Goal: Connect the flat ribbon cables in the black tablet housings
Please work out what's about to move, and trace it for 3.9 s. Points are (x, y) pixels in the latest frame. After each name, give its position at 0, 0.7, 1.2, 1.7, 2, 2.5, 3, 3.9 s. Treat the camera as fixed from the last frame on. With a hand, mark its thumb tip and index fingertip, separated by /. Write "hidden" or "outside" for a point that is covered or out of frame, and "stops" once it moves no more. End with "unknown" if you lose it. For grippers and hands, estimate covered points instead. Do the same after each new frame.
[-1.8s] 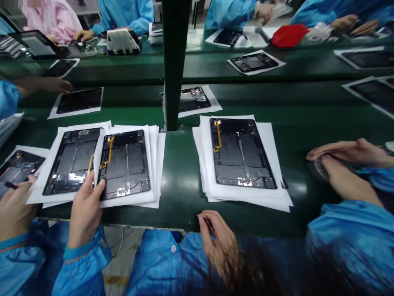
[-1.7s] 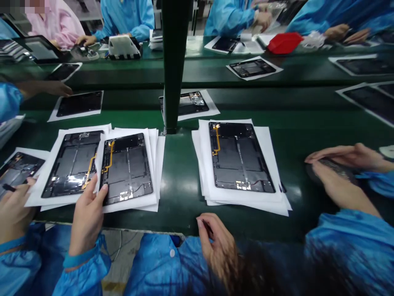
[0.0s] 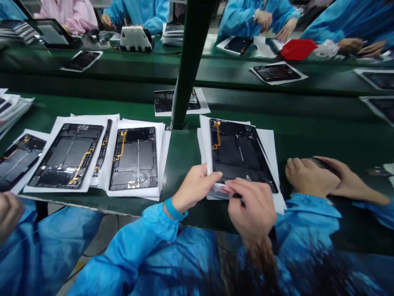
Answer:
black tablet housing on white foam sheet: (241, 154) (188, 176) (186, 178) stops
black tweezers: (238, 197) (187, 225) (179, 219) (175, 217) (178, 215) (177, 216) (175, 215) (169, 211)
left hand: (230, 169)/(219, 178) (171, 202)/(164, 215) (154, 208)/(155, 210) (159, 211)/(161, 211) (160, 211)/(163, 209) (161, 210)/(167, 211) (161, 214)/(163, 213) (159, 208)/(160, 209)
right hand: (233, 188)/(222, 183) (188, 219)/(179, 210) (181, 217)/(176, 216) (179, 216)/(176, 219) (179, 213)/(173, 216) (179, 214)/(172, 217) (174, 212)/(169, 215) (168, 211)/(168, 213)

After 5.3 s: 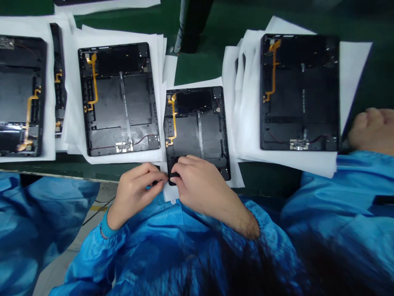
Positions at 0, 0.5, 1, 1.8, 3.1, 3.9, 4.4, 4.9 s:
black tweezers: (175, 176) (174, 175) (172, 174) (177, 179) (223, 207) (208, 201) (212, 199) (220, 198)
left hand: (163, 179)/(166, 180) (163, 179)/(166, 180) (163, 179)/(166, 180) (164, 171)/(164, 182) (173, 175)/(166, 184) (169, 175)/(163, 184) (176, 175)/(162, 186) (176, 177)/(163, 187)
right hand: (174, 177)/(174, 179) (175, 175)/(175, 178) (174, 175)/(174, 178) (176, 176)/(176, 180) (216, 200)/(201, 183) (193, 190)/(187, 184) (195, 189)/(189, 183) (214, 193)/(203, 188)

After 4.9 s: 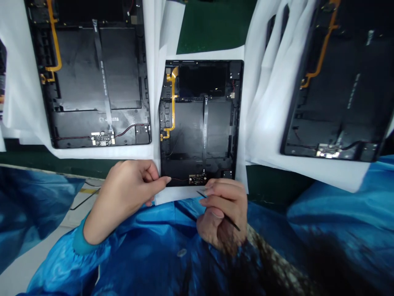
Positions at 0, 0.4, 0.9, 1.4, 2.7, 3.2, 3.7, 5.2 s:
black tweezers: (220, 212) (196, 194) (198, 191) (185, 209) (192, 214) (223, 221) (205, 218) (202, 216)
left hand: (169, 178)/(153, 187) (169, 176)/(150, 189) (168, 176)/(148, 188) (169, 175)/(150, 189) (178, 175)/(150, 194) (181, 176)/(149, 191) stops
right hand: (213, 205)/(200, 197) (190, 189)/(186, 181) (194, 183)/(188, 185) (181, 194)/(177, 182) (190, 192)/(188, 177) (221, 220)/(208, 194) (195, 199)/(188, 191) (193, 195)/(189, 185)

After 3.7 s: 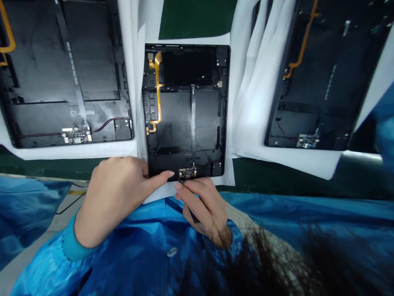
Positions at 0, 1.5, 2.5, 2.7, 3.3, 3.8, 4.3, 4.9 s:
black tweezers: (193, 214) (190, 213) (174, 211) (176, 209) stops
left hand: (169, 172)/(135, 190) (168, 170)/(135, 188) (149, 176)/(137, 194) (149, 174)/(136, 193) (148, 175)/(135, 192) (149, 175)/(136, 191) (148, 174)/(136, 192) (142, 182)/(149, 183)
right hand: (183, 195)/(175, 188) (181, 191)/(176, 181) (162, 194)/(154, 184) (164, 194)/(154, 185) (165, 191)/(156, 183) (165, 193)/(155, 182) (165, 191)/(156, 183) (162, 192)/(154, 183)

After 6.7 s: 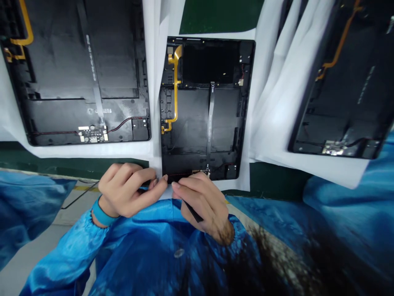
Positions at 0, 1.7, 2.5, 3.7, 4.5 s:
black tweezers: hidden (220, 200) (226, 201) (210, 221) hidden
left hand: (151, 175)/(167, 178) (153, 175)/(175, 175) (159, 179)/(181, 176) (156, 173)/(188, 174) (157, 179)/(169, 180)

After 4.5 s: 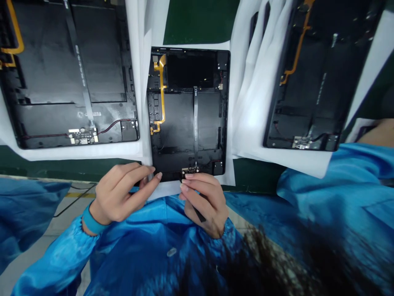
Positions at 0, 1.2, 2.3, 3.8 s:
black tablet housing on white foam sheet: (189, 113) (189, 113) (187, 127) hidden
black tweezers: hidden (198, 193) (243, 178) (333, 182)
left hand: (149, 178)/(159, 177) (150, 183)/(156, 179) (159, 177)/(152, 164) unknown

